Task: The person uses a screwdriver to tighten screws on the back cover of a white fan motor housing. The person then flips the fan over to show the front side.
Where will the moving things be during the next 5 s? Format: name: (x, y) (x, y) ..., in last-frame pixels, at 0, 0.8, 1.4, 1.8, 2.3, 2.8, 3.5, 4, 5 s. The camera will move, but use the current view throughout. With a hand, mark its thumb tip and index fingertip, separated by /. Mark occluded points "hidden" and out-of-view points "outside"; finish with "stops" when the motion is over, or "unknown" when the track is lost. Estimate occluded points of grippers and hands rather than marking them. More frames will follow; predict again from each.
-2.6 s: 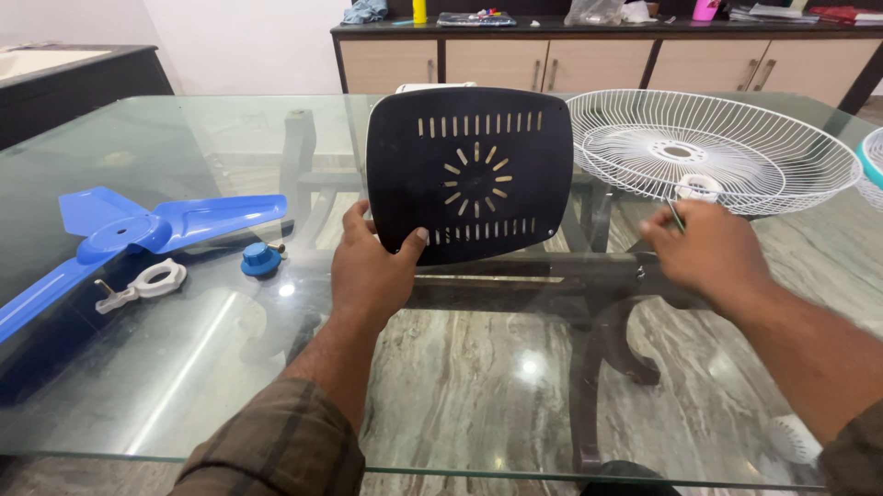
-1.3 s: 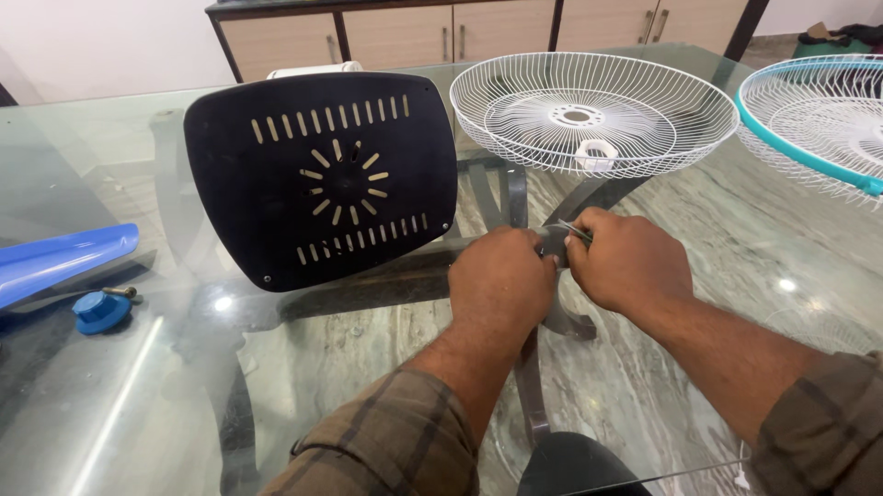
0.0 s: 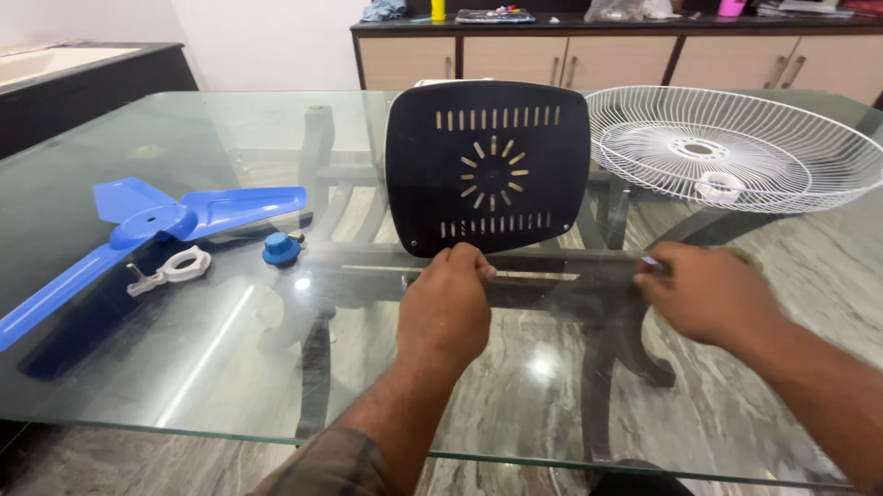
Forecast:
green-handled screwdriver: (658, 266) (516, 295) (520, 297) (523, 285) (515, 294) (515, 298) (513, 297) (548, 273) (603, 251)
small metal screw: hidden hidden hidden (488, 286) (488, 287) (488, 291) (486, 292) (520, 275) (584, 241)
left hand: (486, 268)/(479, 277) (488, 286)/(485, 293) (487, 288)/(482, 300) (477, 282)/(475, 290) (364, 288)/(354, 284) (304, 286)/(296, 290) (225, 261)/(197, 267) (266, 268)/(235, 270) (427, 242)/(365, 205)
right hand: (639, 281)/(650, 272) (485, 306)/(493, 292) (489, 300)/(490, 295) (495, 285)/(502, 285) (500, 295)/(504, 281) (496, 301)/(498, 294) (496, 301)/(497, 291) (525, 271)/(526, 266) (587, 252)/(584, 239)

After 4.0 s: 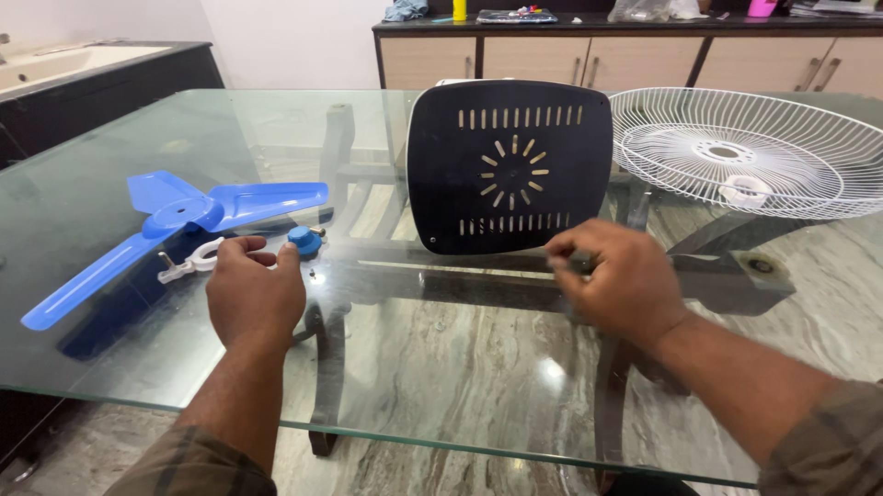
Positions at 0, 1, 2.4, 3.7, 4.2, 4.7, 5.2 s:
white fan body with black vented base cover: (510, 167) (514, 163) (451, 153) (515, 146) (517, 166) (521, 170) (540, 167)
green-handled screwdriver: (578, 262) (636, 241) (632, 240) (630, 240) (625, 245) (617, 258) (521, 271)
small metal screw: (547, 263) (616, 231) hidden hidden (603, 236) (596, 248) (499, 264)
left hand: (292, 249)/(262, 249) (453, 226)/(391, 188) (412, 210)/(314, 184) (450, 184)/(367, 138) (479, 230)/(447, 210) (465, 267)/(454, 232) (494, 273)/(471, 218)
right hand: (554, 259)/(554, 254) (619, 242)/(616, 228) (620, 241)/(618, 230) (618, 240)/(616, 227) (611, 243)/(604, 234) (596, 260)/(600, 252) (505, 277)/(505, 270)

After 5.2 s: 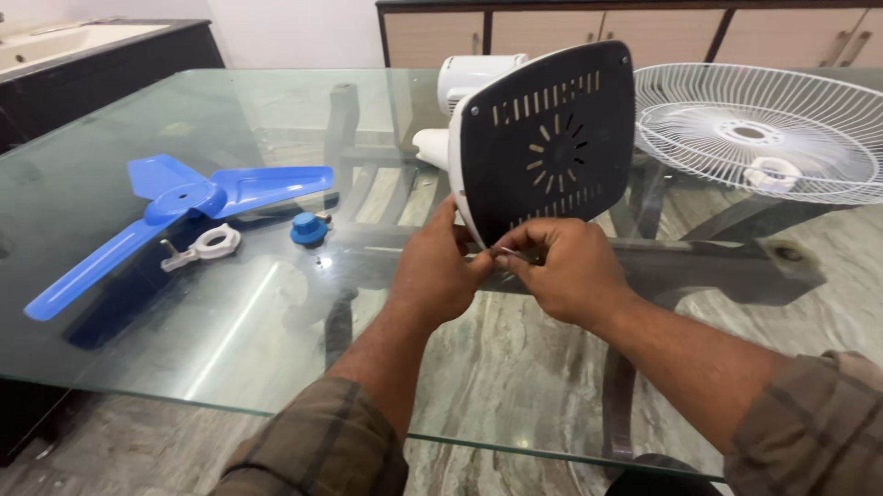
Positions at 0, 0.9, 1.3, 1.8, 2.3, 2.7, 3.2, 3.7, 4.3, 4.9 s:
white fan body with black vented base cover: (539, 146) (528, 151) (530, 149) (532, 150) (532, 150) (532, 148) (528, 147) (519, 141) stops
green-handled screwdriver: (519, 255) (515, 261) (523, 252) (522, 252) (520, 258) (515, 258) (513, 253) (524, 233) (510, 260) (505, 258)
small metal screw: (497, 248) (489, 253) (498, 242) (496, 239) (494, 250) (488, 249) (491, 257) (472, 240) stops
left hand: (491, 258)/(468, 201) (479, 260)/(453, 216) (480, 260)/(454, 217) (481, 262)/(455, 222) (481, 260)/(456, 220) (483, 263)/(455, 223) (490, 258)/(456, 225) (469, 239)/(444, 209) stops
right hand: (503, 262)/(503, 254) (493, 265)/(499, 254) (498, 255)/(498, 248) (499, 259)/(498, 256) (500, 262)/(503, 264) (499, 264)/(505, 261) (494, 260)/(509, 258) (535, 256)/(543, 228) (519, 264)/(515, 254) (520, 267)/(507, 264)

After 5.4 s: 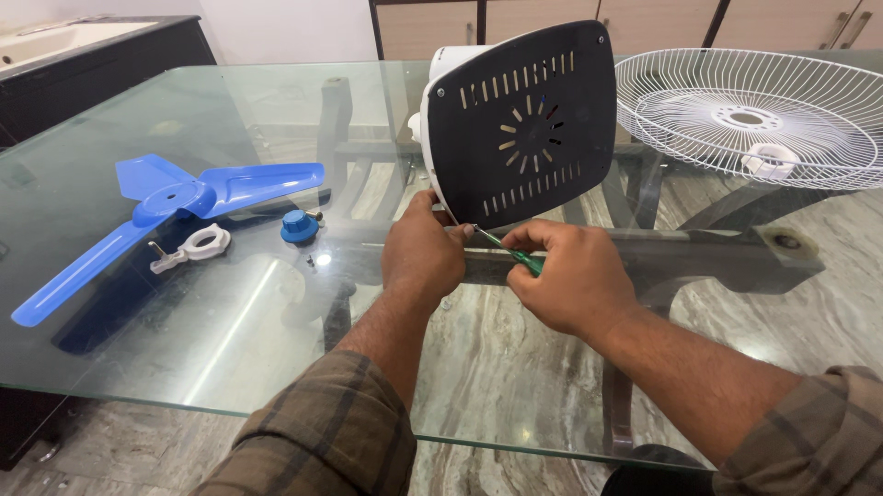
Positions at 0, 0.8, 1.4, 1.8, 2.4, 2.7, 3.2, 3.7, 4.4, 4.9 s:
right hand: (517, 267)/(510, 246) (507, 258)/(505, 250) (514, 250)/(515, 254) (517, 263)/(518, 249) (514, 261)/(516, 244) (515, 251)/(512, 249) (514, 247)/(518, 254) (513, 248)/(514, 249) (509, 243)/(512, 239) (515, 242)/(518, 228)

